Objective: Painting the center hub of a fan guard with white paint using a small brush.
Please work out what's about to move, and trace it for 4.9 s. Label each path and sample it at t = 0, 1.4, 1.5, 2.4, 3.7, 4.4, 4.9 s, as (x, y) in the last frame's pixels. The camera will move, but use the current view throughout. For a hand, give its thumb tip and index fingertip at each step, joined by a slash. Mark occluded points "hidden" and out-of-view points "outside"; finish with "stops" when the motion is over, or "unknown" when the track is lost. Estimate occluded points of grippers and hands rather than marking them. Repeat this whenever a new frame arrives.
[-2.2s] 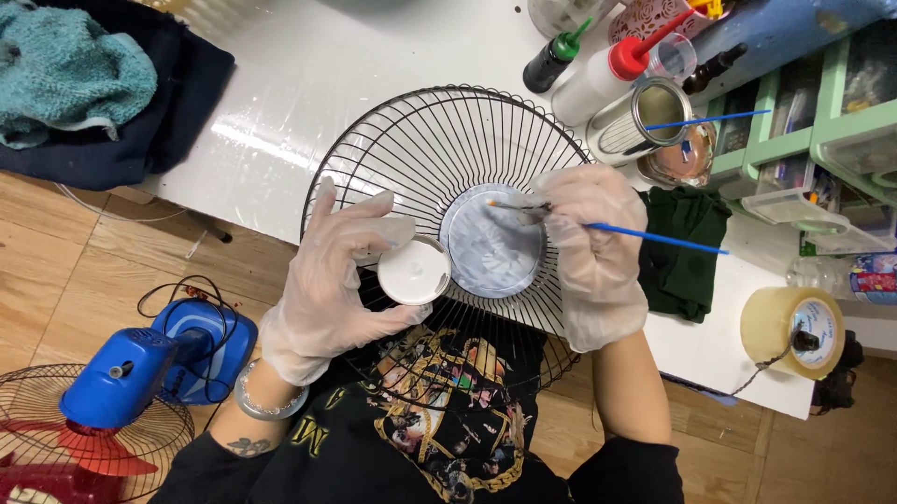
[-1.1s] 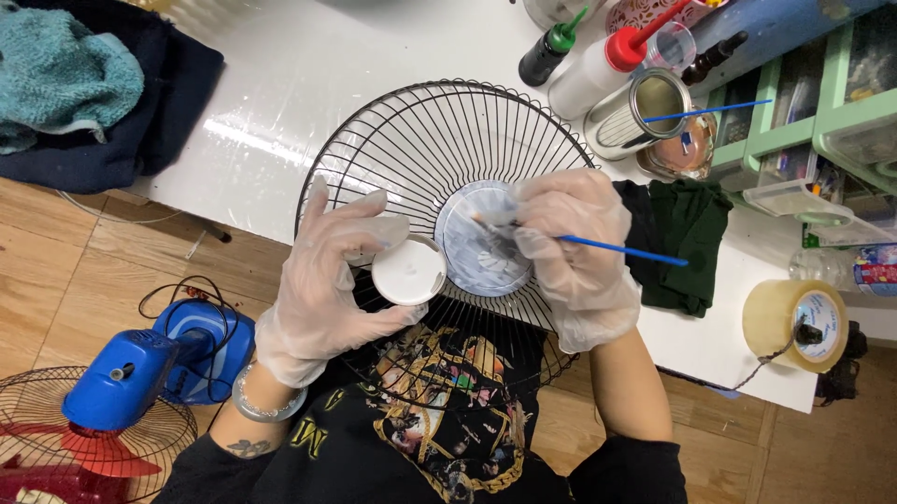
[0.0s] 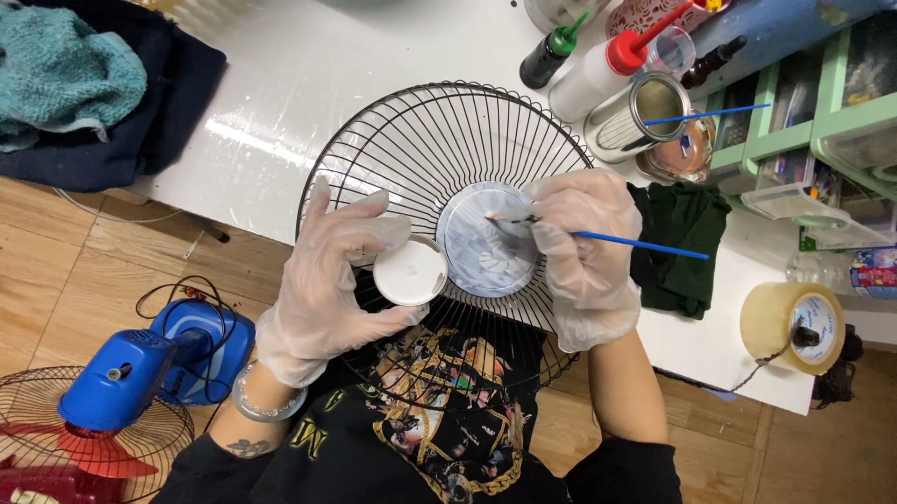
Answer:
small brush with blue handle: (596, 237) (592, 234) (583, 238) (589, 237) (575, 278) (634, 261) (604, 241)
right hand: (548, 219)/(541, 234) (543, 216)/(538, 239) (537, 222)/(532, 228) (538, 221)/(528, 238) (528, 292)/(481, 269) (584, 247)/(565, 255) (565, 219)/(556, 224)

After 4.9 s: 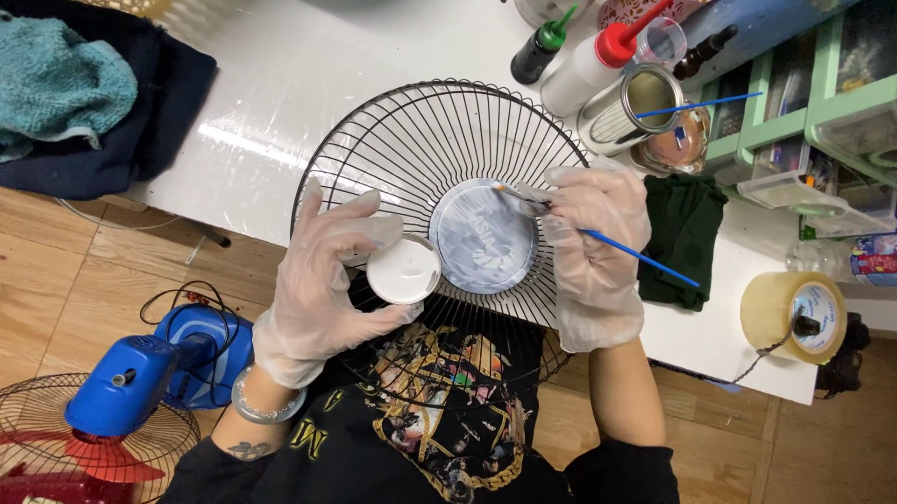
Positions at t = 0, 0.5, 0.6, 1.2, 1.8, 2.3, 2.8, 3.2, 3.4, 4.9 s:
small brush with blue handle: (596, 235) (593, 232) (592, 229) (605, 230) (632, 232) (589, 231) (591, 226) (599, 230) (594, 228) (604, 232)
right hand: (555, 214)/(548, 219) (552, 213)/(546, 215) (551, 209)/(539, 209) (568, 201)/(555, 215) (591, 204)/(563, 225) (550, 214)/(546, 221) (544, 201)/(538, 215) (551, 212)/(539, 220) (553, 208)/(548, 214) (568, 212)/(555, 216)

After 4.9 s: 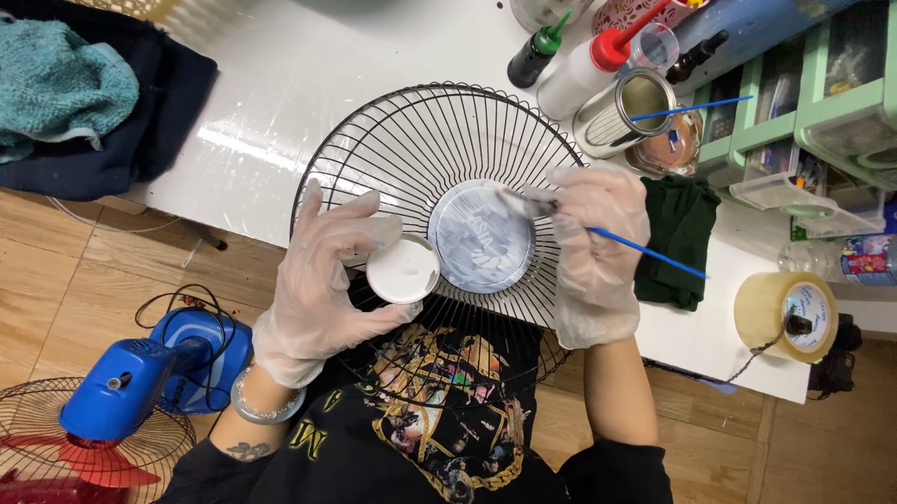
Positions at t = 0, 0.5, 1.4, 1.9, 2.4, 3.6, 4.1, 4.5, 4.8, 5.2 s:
small brush with blue handle: (601, 232) (611, 231) (658, 239) (512, 301) (583, 286) (565, 266) (582, 246) (581, 248) (596, 249) (586, 250)
right hand: (566, 212)/(554, 217) (572, 206)/(557, 223) (615, 209)/(586, 228) (466, 301)/(453, 294) (525, 282)/(500, 277) (522, 259)/(509, 259) (536, 230)/(535, 254) (541, 230)/(535, 249) (551, 227)/(541, 253) (545, 229)/(537, 246)

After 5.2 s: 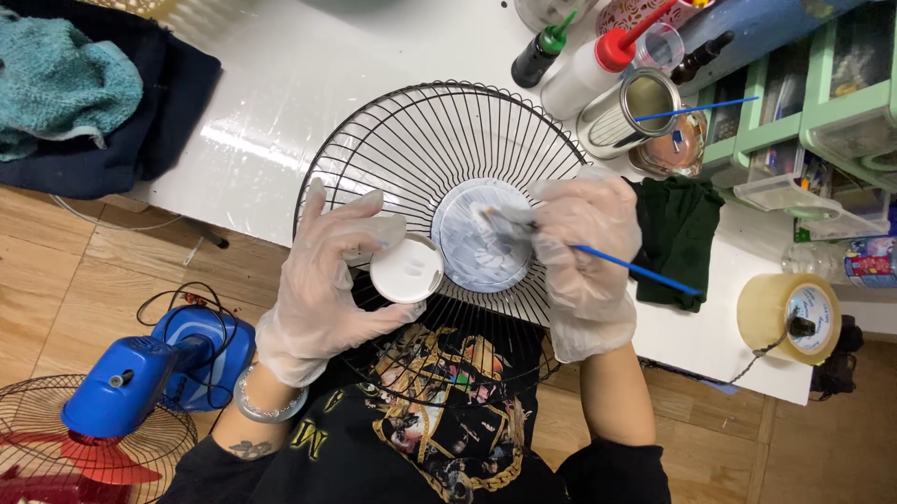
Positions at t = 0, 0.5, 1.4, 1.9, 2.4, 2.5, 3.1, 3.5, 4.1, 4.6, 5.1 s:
small brush with blue handle: (590, 251) (599, 246) (593, 255) (583, 262) (583, 260) (565, 248) (598, 256) (588, 251) (616, 249) (603, 245) (637, 247)
right hand: (549, 230)/(540, 246) (554, 227)/(539, 239) (553, 242)/(535, 249) (537, 252)/(509, 249) (544, 246)/(541, 257) (526, 239)/(510, 238) (552, 239)/(545, 250) (548, 231)/(536, 237) (574, 220)/(562, 249) (564, 217)/(548, 237) (596, 217)/(571, 238)

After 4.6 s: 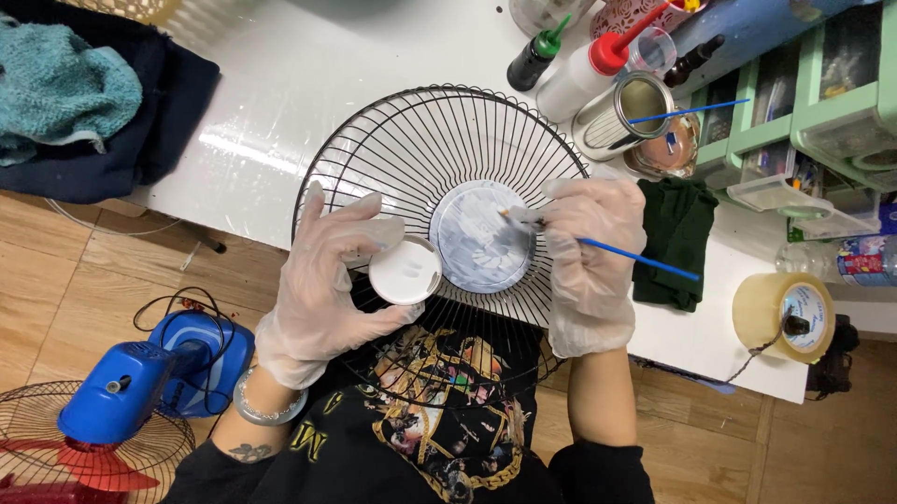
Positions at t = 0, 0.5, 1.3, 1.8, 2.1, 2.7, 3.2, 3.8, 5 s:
small brush with blue handle: (598, 245) (632, 247) (619, 237) (543, 291) (532, 291) (646, 248) (653, 244) (653, 235) (619, 252)
right hand: (560, 217)/(544, 238) (591, 217)/(567, 238) (583, 213)/(559, 220) (491, 297)/(463, 285) (486, 293)/(454, 280) (614, 227)/(585, 245) (615, 215)/(579, 241) (613, 208)/(583, 234) (582, 233)/(572, 250)

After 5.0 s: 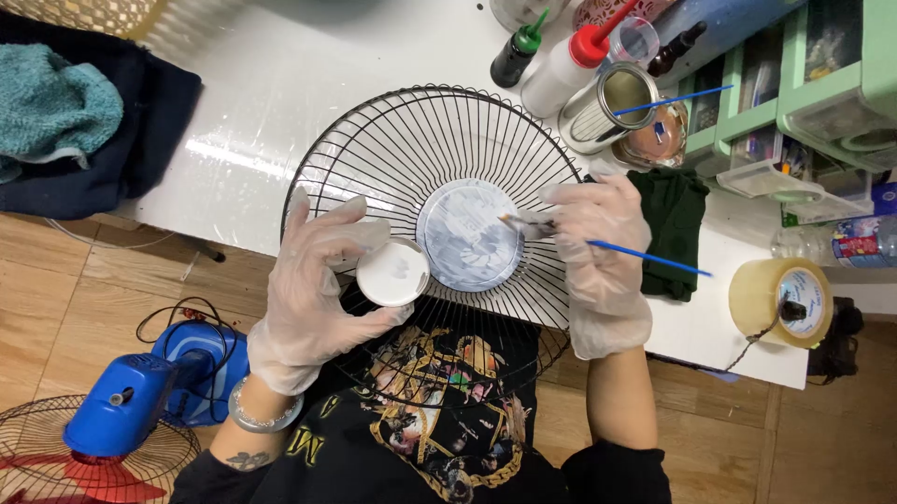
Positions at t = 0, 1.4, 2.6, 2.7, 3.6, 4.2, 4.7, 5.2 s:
small brush with blue handle: (604, 245) (616, 227) (568, 280) (560, 276) (575, 276) (577, 274) (585, 278) (561, 264)
right hand: (566, 228)/(558, 245) (570, 212)/(554, 241) (524, 261)/(516, 272) (518, 267)/(507, 264) (533, 262)/(517, 272) (533, 257)/(516, 268) (533, 268)/(579, 198) (521, 248)/(514, 252)

